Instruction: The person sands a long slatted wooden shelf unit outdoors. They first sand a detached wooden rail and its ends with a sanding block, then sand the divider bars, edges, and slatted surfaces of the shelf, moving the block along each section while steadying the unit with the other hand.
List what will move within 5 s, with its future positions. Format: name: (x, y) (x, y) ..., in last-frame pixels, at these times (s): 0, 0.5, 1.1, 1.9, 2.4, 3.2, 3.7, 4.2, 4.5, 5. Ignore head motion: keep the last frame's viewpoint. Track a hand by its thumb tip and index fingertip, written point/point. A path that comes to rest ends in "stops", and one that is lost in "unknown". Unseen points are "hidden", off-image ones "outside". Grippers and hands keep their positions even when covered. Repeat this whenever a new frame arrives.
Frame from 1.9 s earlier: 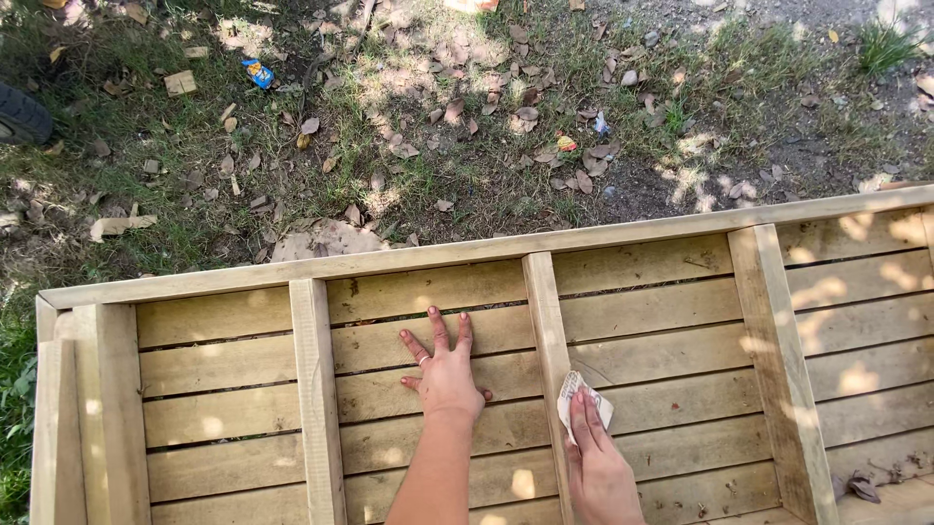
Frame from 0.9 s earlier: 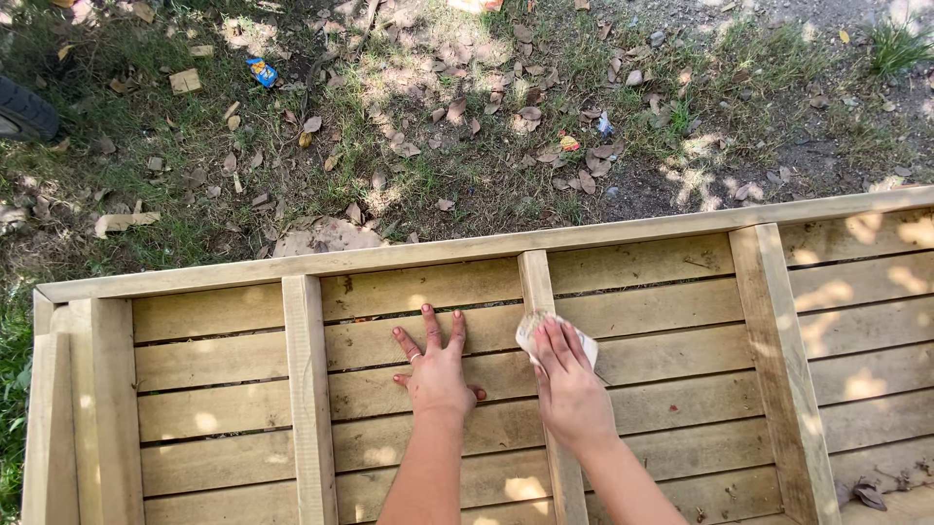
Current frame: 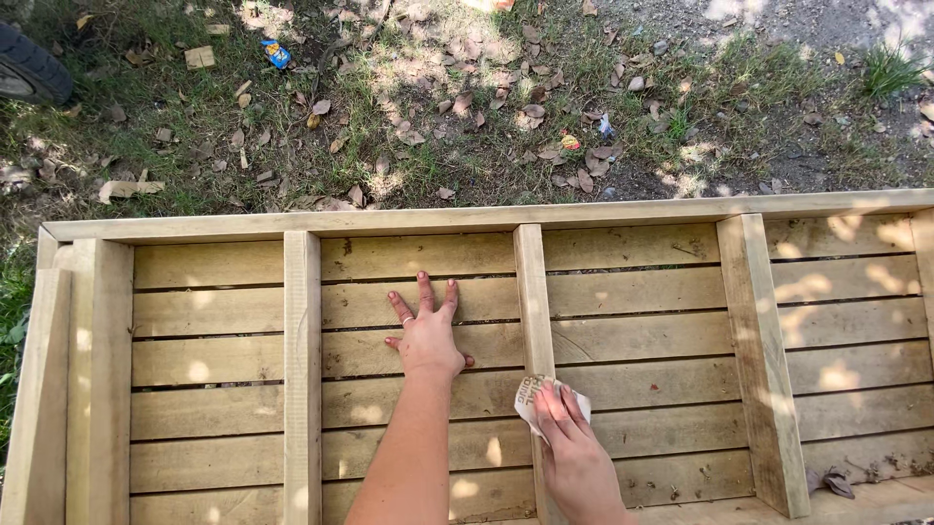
folded sandpaper sheet: (547, 404) (551, 403) (479, 423) outside hidden hidden outside outside (374, 513) outside
right hand: (540, 423)/(529, 372) (545, 431)/(534, 381) (479, 486)/(486, 428) outside unknown

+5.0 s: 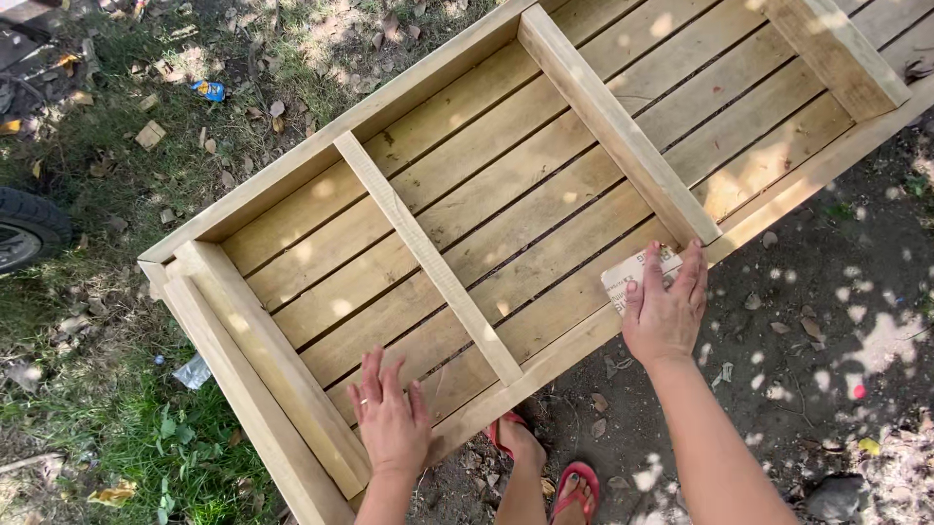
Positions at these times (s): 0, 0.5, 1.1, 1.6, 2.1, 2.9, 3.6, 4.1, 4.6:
folded sandpaper sheet: (638, 277) (479, 390) (433, 460) (440, 477) (539, 414) (432, 503) (411, 493) (439, 505) (616, 343)
left hand: (415, 381)/(399, 357) (432, 362)/(401, 293) (426, 351)/(414, 303) (426, 377)/(415, 328) (417, 381)/(402, 330) (492, 335)/(530, 306) (470, 334)/(500, 315) (482, 341)/(513, 320) (486, 349)/(519, 325)
right hand: (630, 277)/(654, 232) (490, 372)/(546, 373) (471, 435)/(508, 433) (479, 459)/(524, 455) (585, 402)/(635, 403) (467, 464)/(526, 473) (444, 468)/(490, 473) (477, 457)/(534, 469) (669, 326)/(726, 340)

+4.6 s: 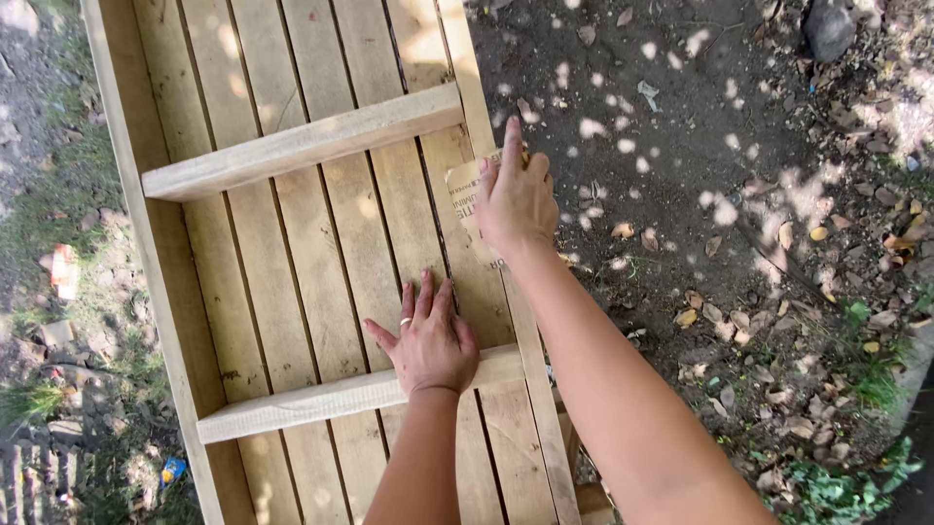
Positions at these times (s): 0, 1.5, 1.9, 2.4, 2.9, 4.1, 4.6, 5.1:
folded sandpaper sheet: (479, 201) (499, 272) (476, 179) (474, 174) (477, 170) (490, 223) (478, 143) (489, 163)
left hand: (454, 325)/(447, 280) (457, 326)/(443, 280) (454, 331)/(440, 278) (454, 327)/(441, 278) (457, 324)/(440, 272) (460, 333)/(441, 281) (458, 334)/(442, 281) (465, 350)/(447, 299)
right hand: (477, 140)/(515, 84) (490, 203)/(521, 148) (464, 127)/(493, 93) (454, 118)/(495, 63) (470, 120)/(506, 71) (485, 167)/(512, 120) (475, 89)/(497, 47) (480, 97)/(492, 106)

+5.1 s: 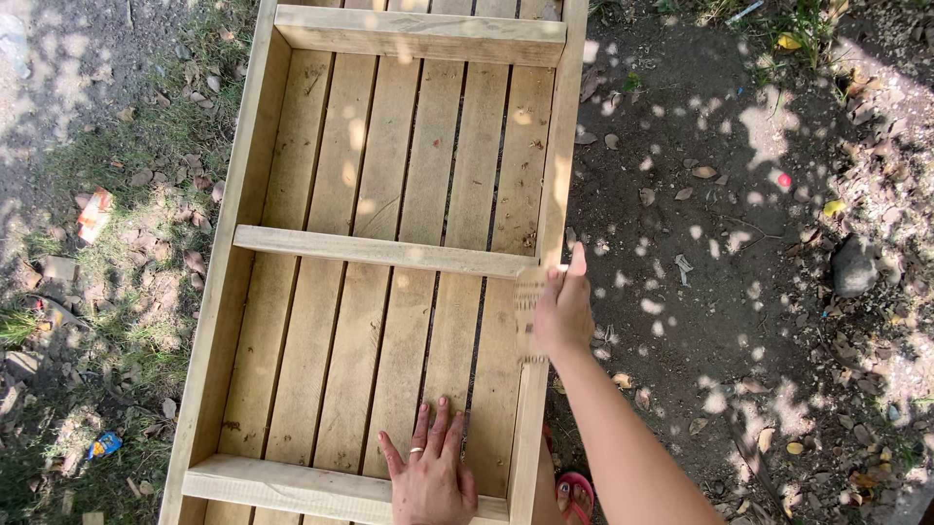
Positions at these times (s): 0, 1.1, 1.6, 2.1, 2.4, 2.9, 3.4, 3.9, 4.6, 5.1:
folded sandpaper sheet: (539, 314) (533, 328) (529, 370) (546, 168) (536, 249) (541, 227) (540, 260) (540, 302) (542, 258) (542, 330)
left hand: (456, 474)/(455, 414) (471, 243)/(461, 200) (474, 250)/(460, 212) (475, 251)/(460, 216) (477, 252)/(460, 216) (480, 256)/(461, 217) stops
right hand: (552, 259)/(558, 264) (550, 274)/(581, 241) (542, 327)/(575, 294) (551, 123)/(605, 89) (536, 213)/(588, 166) (546, 196)/(593, 158) (558, 223)/(578, 220) (547, 256)/(581, 220) (553, 202)/(587, 174) (552, 283)/(579, 256)

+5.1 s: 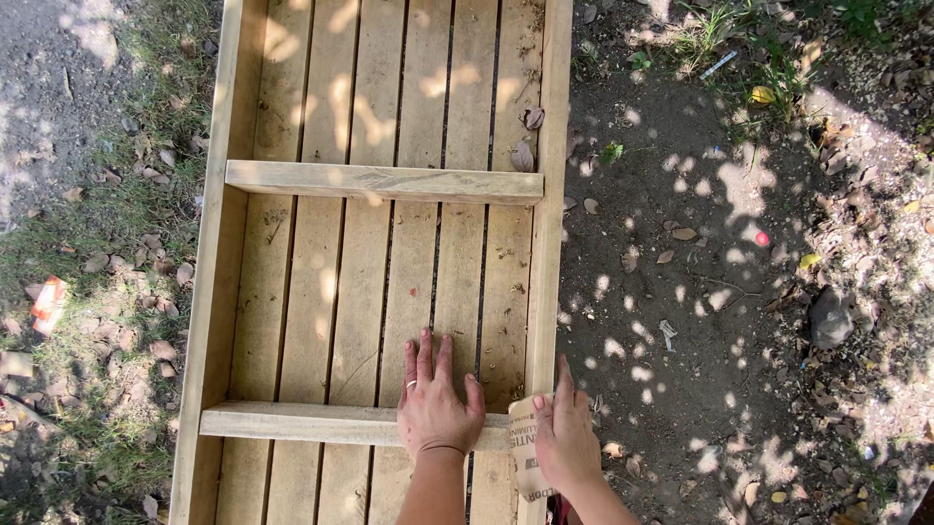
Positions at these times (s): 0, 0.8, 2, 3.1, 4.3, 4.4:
folded sandpaper sheet: (533, 445) (528, 286) (530, 298) (526, 165) (542, 209) (541, 215)
left hand: (466, 376)/(443, 332) (450, 403)/(430, 353) (469, 200)/(471, 151) (477, 206)/(471, 158) (481, 210)/(473, 166) (481, 210)/(472, 166)
right hand: (540, 393)/(566, 356) (538, 241)/(567, 211) (554, 237)/(563, 214) (538, 125)/(567, 80) (520, 215)/(561, 183) (517, 223)/(563, 187)

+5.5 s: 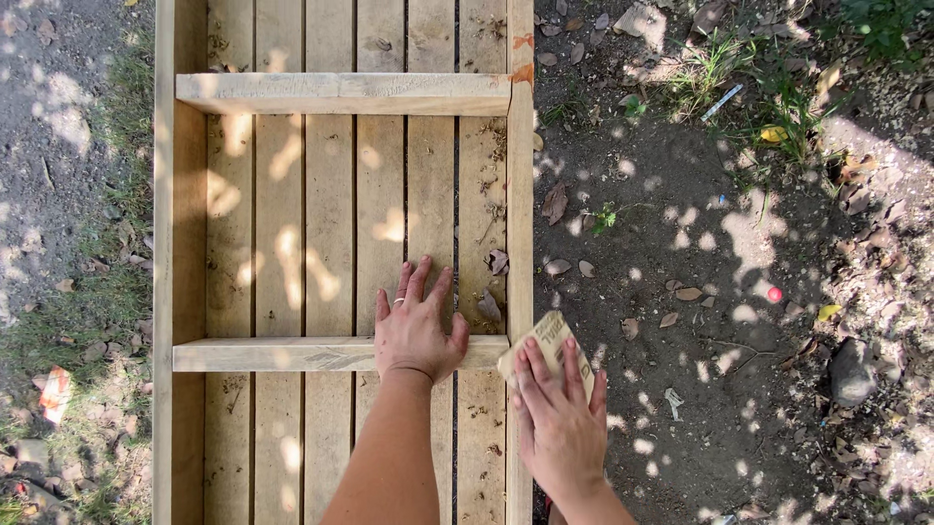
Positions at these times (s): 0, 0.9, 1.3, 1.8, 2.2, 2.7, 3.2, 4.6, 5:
folded sandpaper sheet: (547, 360) (568, 407) (530, 235) (524, 194) (529, 265) (533, 314) (545, 329) (562, 346) (456, 311)
left hand: (454, 319)/(445, 267) (456, 317)/(446, 262) (455, 315)/(445, 264) (453, 325)/(446, 270) (456, 323)/(447, 267) (462, 324)/(450, 267) (462, 335)/(453, 276) (458, 295)/(429, 262) (436, 293)/(441, 252)
right hand: (516, 394)/(517, 352) (549, 436)/(552, 396) (514, 272)/(522, 238) (515, 235)/(517, 201) (522, 294)/(520, 269) (524, 341)/(522, 306) (531, 357)/(529, 312) (593, 340)/(581, 338) (481, 283)/(489, 300)

